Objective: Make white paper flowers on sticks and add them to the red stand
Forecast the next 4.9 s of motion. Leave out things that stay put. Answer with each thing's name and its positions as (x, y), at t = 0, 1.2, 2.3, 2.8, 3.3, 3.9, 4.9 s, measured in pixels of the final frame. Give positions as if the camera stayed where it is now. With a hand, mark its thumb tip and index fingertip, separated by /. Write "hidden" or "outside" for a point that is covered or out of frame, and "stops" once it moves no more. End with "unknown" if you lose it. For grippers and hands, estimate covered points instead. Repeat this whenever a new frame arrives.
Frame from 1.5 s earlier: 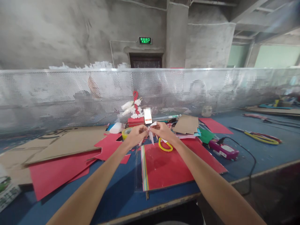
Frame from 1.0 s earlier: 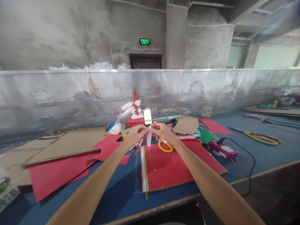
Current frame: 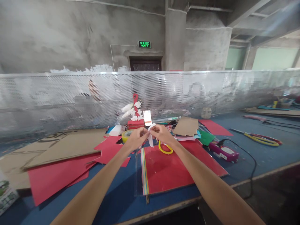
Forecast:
white paper strip: (150, 132) (148, 134) (143, 129) (143, 126) (147, 129) (148, 132) (147, 134)
white paper strip: hidden (148, 140) (157, 150) stops
left hand: (149, 134)/(148, 136) (148, 134)/(144, 135) (141, 124)/(140, 126) (142, 126)/(142, 129) (146, 129)/(145, 129) (149, 133)/(148, 135) (150, 134)/(150, 137)

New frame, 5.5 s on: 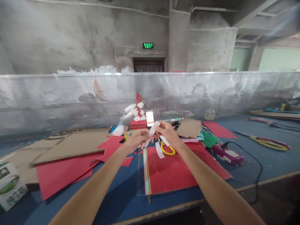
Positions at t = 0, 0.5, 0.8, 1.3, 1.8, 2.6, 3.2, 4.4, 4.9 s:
white paper strip: (151, 133) (151, 133) (151, 134) (150, 135) (148, 140) (151, 138) (149, 138) (152, 132) (150, 133)
left hand: (153, 135)/(152, 137) (153, 136)/(153, 137) (154, 137)/(154, 137) (150, 138)/(146, 141) (150, 141)/(147, 141) (150, 140)/(148, 141) (147, 143)/(148, 143) (151, 140)/(152, 136) (149, 136)/(150, 135)
right hand: (155, 128)/(155, 127) (155, 128)/(155, 127) (155, 128)/(154, 127) (152, 137)/(152, 132) (152, 140)/(150, 139) (154, 140)/(150, 138) (151, 139)/(151, 138) (152, 132)/(153, 133) (151, 135)/(151, 132)

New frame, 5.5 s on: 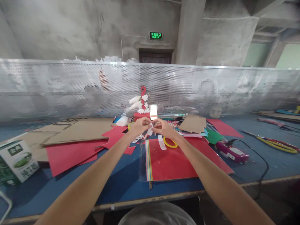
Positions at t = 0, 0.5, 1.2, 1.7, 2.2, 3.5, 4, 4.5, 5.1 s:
left hand: (152, 126)/(151, 124) (150, 127)/(152, 126) (152, 129)/(151, 131) (152, 127)/(151, 129) stops
right hand: (152, 130)/(152, 124) (155, 128)/(154, 124) (152, 130)/(153, 129) (153, 128)/(154, 127) (154, 126)/(153, 127) (153, 126)/(153, 127) (153, 124)/(157, 131) (153, 126)/(153, 128) (154, 126)/(156, 132)

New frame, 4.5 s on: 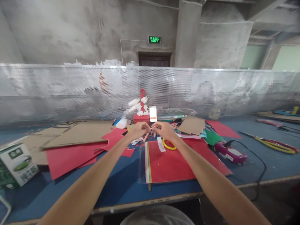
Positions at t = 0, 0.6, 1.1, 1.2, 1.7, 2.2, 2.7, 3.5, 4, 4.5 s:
left hand: (149, 130)/(150, 130) (150, 129)/(150, 131) (151, 128)/(150, 130) (149, 128)/(148, 129) (136, 133)/(136, 134) (141, 133)/(140, 133) (147, 132)/(149, 130) (149, 132)/(149, 132) (149, 128)/(149, 129) (149, 128)/(148, 129)
right hand: (152, 129)/(152, 130) (153, 128)/(155, 134) (153, 125)/(156, 135) (153, 125)/(155, 135) (152, 127)/(155, 135) (151, 131)/(151, 131) (151, 134)/(150, 133) (151, 133)/(150, 132) (153, 128)/(153, 131) (153, 128)/(153, 129)

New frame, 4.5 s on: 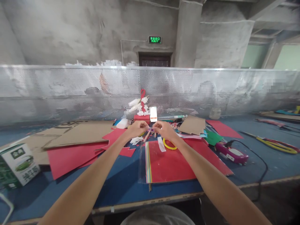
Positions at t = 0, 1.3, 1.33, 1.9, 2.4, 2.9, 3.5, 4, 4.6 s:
left hand: (149, 128)/(148, 129) (135, 137)/(134, 134) (134, 137)/(134, 134) (139, 133)/(139, 132) (148, 134)/(146, 134) unknown
right hand: (153, 128)/(153, 129) (151, 134)/(151, 134) (151, 134)/(151, 134) (152, 132)/(151, 132) (151, 133)/(151, 133) (152, 133)/(151, 133) (151, 131)/(151, 132) (152, 128)/(153, 132) (153, 126)/(155, 132)

